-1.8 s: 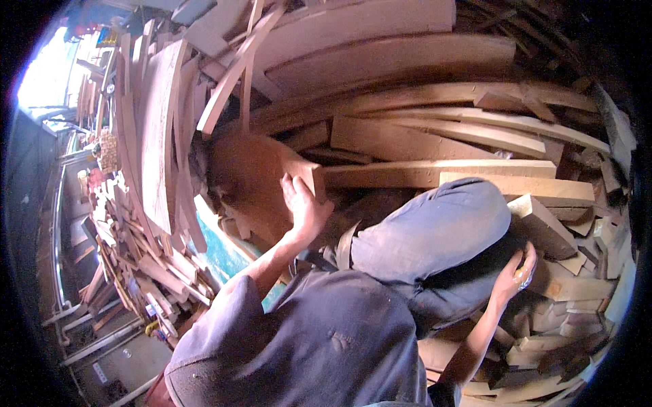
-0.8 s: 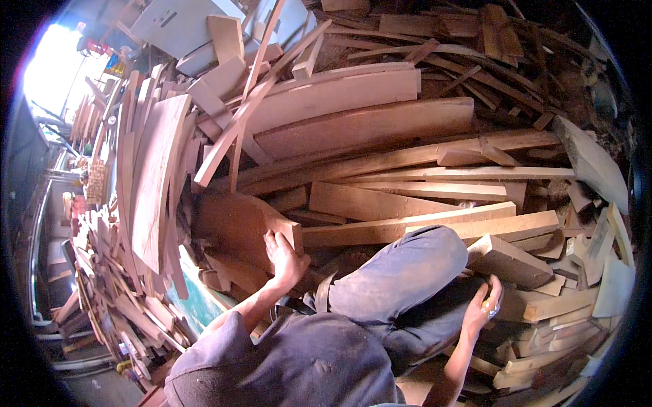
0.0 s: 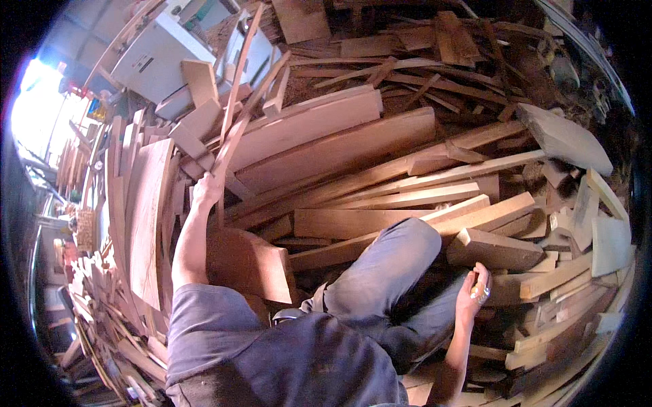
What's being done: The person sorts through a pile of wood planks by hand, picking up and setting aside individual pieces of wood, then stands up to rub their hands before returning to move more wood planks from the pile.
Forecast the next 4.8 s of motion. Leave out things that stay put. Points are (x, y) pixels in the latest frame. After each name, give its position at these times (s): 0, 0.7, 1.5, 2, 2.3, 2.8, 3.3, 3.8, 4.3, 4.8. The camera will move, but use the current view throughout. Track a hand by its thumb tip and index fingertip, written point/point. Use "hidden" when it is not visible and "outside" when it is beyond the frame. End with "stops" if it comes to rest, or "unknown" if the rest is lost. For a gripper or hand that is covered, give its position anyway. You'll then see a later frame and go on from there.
wide thick reddish board: (248, 263) (248, 263) (248, 263) (248, 263) (248, 263) (248, 263) (248, 263) (248, 263) (248, 263) (241, 248)
short wooden stick: (242, 117) (270, 136) (323, 72) stops
long thin wooden strip: (232, 97) (232, 97) (232, 97) (242, 91) (278, 88) (375, 108) (540, 58) (501, 238) (457, 213) (457, 213)
left hand: (222, 185)/(212, 178) (281, 171)/(283, 174) (272, 142)/(253, 133) (240, 168)/(232, 164) (262, 169)/(250, 175) (317, 200)/(304, 202) (544, 93)/(508, 82) (501, 218)/(501, 182) (306, 256)/(300, 245) (302, 247)/(294, 246)

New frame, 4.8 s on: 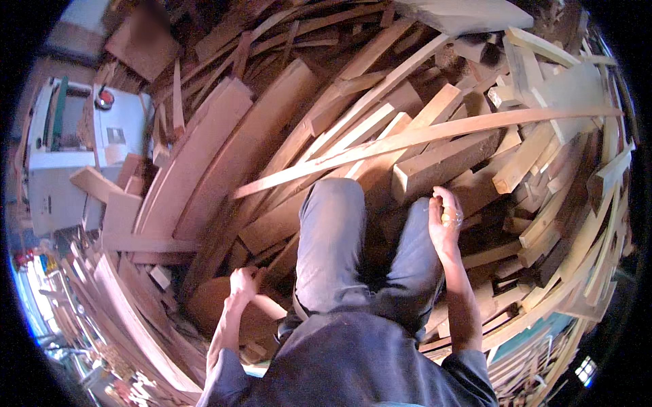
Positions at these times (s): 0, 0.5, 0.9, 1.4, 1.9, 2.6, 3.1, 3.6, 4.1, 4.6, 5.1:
wide thick reddish board: (217, 305) (211, 306) (198, 287) (214, 257) stops
long pale plank: (375, 148) (375, 148) (375, 148) (375, 148) (323, 223) (334, 178) (259, 183) (265, 63) (466, 23) (589, 139) (589, 139)
split pale board: (413, 130) (413, 130) (413, 130) (413, 130) (413, 130) (413, 130) (413, 130) (413, 130) (413, 130) (413, 130) (398, 141)
left hand: (263, 268)/(257, 270) (259, 257)/(254, 265) (231, 227)/(230, 236) (226, 252)/(223, 252) (308, 256)/(294, 237) (292, 249)/(286, 241) (198, 224)/(202, 197) (146, 255)/(125, 204) (581, 91)/(569, 68) (464, 94)/(451, 77) (358, 193)/(342, 160)
right hand: (436, 199)/(438, 188) (440, 196)/(439, 187) (448, 187)/(448, 179) (449, 187)/(450, 178) (451, 194)/(450, 184) (432, 194)/(432, 185) (434, 195)/(437, 185) (425, 200)/(429, 190) (427, 237)/(435, 231) (439, 243)/(446, 234) (443, 247)/(448, 236)

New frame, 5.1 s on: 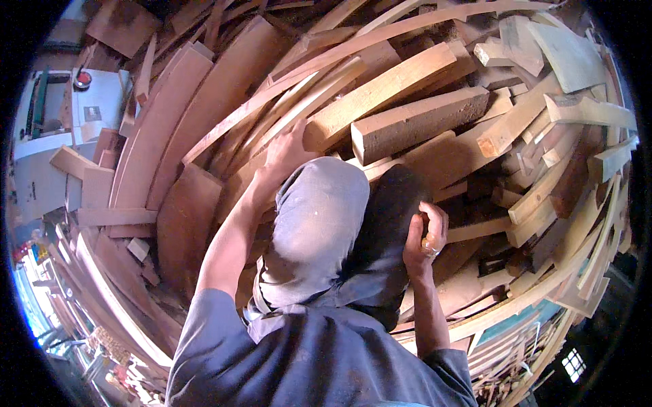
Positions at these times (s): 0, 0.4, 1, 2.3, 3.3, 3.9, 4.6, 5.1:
split pale board: (372, 100) (366, 89) (301, 110) (606, 98) (606, 98) (606, 98) hidden hidden
left hand: (321, 153)/(304, 118) (325, 145)/(317, 118) (258, 163)/(262, 130) (517, 64)/(515, 33) (296, 165)/(285, 140) (297, 161)/(290, 137) (304, 180)/(301, 168) (268, 309)/(257, 305)
right hand: (417, 215)/(423, 203) (416, 212)/(420, 200) (415, 210)/(420, 198) (405, 204)/(413, 194) (424, 192)/(428, 179) (424, 193)/(429, 181) (433, 190)/(438, 180) (423, 173)/(425, 163)

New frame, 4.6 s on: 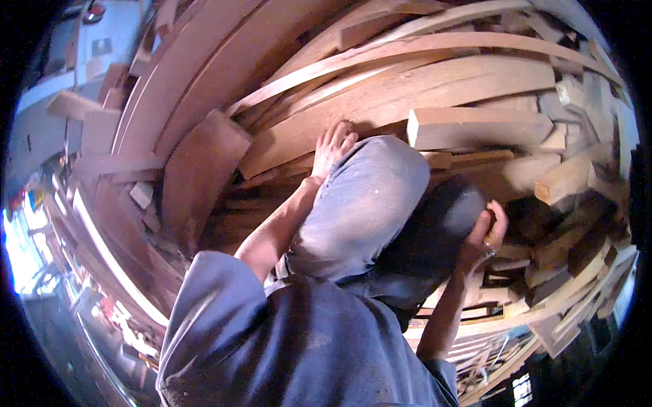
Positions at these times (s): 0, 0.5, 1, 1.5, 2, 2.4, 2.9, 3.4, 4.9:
left hand: (353, 153)/(351, 137) (278, 273)/(267, 265) (286, 245)/(291, 242) (310, 259)/(310, 257) (315, 387)/(310, 381) (337, 388)/(336, 380) (290, 393)/(287, 389) (257, 351)/(258, 349) outside
right hand: (486, 210)/(492, 201) (486, 193)/(490, 183) (435, 278)/(434, 268) (407, 317)/(403, 297) (434, 342)/(429, 332) (517, 316)/(516, 306) (485, 314)/(487, 302) (403, 364)/(402, 363) outside

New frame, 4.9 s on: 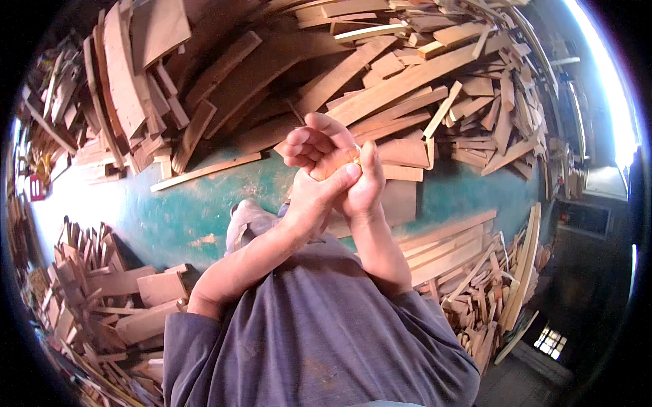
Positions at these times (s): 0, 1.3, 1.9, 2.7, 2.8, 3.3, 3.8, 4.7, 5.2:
left hand: (346, 159)/(339, 141) (208, 249)/(205, 225) (241, 218)/(239, 200) (186, 245)/(192, 239) (185, 260)/(190, 256) (217, 271)/(217, 271) (219, 272)/(216, 271) (217, 273)/(214, 273) (216, 276)/(215, 280)
right hand: (382, 143)/(310, 115) (190, 237)/(166, 218) (229, 200)/(198, 187) (252, 182)/(214, 171) (251, 184)/(213, 174) (214, 205)/(174, 197) (181, 285)/(160, 249) (292, 222)/(301, 210) (314, 256)/(317, 250)

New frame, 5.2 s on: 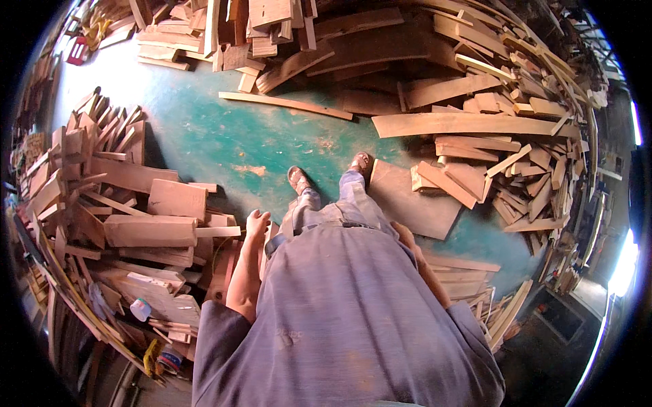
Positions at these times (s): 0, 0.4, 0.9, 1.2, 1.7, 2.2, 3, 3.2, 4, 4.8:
left hand: (268, 210)/(264, 214) (263, 204)/(258, 203) (275, 203)/(270, 204) (282, 203)/(278, 205) (277, 198)/(270, 196) (277, 204)/(273, 205) (277, 203)/(270, 200) (275, 203)/(269, 200) (274, 194)/(269, 195) (300, 118)/(299, 107)
right hand: (385, 230)/(388, 226) (387, 226)/(391, 222) (390, 208)/(397, 206) (389, 196)/(397, 192) (386, 203)/(393, 199) (383, 203)/(391, 198) (381, 205)/(389, 200) (379, 204)/(386, 201) (384, 192)/(389, 189) (396, 153)/(405, 145)

